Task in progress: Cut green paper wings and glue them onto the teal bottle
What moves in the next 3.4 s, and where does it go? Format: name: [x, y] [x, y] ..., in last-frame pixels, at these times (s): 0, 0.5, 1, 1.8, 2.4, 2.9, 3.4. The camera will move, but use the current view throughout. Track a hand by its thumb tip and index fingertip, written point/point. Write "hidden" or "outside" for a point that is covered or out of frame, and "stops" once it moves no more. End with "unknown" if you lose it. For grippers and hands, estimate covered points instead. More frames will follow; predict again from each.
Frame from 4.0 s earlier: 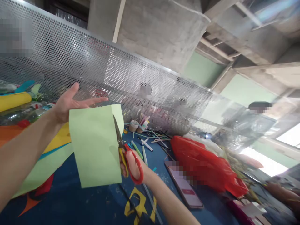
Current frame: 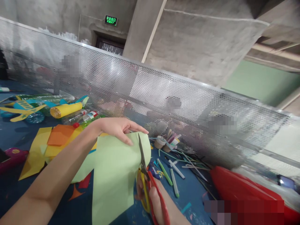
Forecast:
light green paper sheet: [116, 174] [116, 175] [115, 177] [114, 177] [114, 177] [109, 176] [100, 150]
red and yellow scissors: [146, 174] [147, 176] [147, 176] [147, 177] [147, 175] [169, 159] [175, 175]
left hand: [133, 147]/[151, 134] [134, 149]/[152, 135] [133, 152]/[151, 136] [134, 152]/[151, 136] [132, 150]/[149, 137] [122, 142]/[137, 133] [96, 127]/[98, 126]
right hand: [152, 185]/[141, 193] [153, 188]/[143, 194] [154, 189]/[142, 195] [148, 186]/[141, 193] [143, 184]/[139, 190] [161, 160]/[161, 166] [175, 171]/[180, 179]

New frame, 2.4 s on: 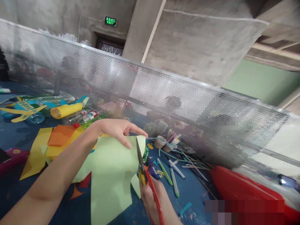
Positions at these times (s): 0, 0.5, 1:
light green paper sheet: [113, 176] [109, 175] [100, 150]
red and yellow scissors: [146, 174] [168, 159] [175, 174]
left hand: [131, 149]/[148, 136] [121, 142]/[136, 133] [96, 127]/[98, 126]
right hand: [143, 183]/[139, 189] [161, 159]/[161, 166] [175, 171]/[180, 178]

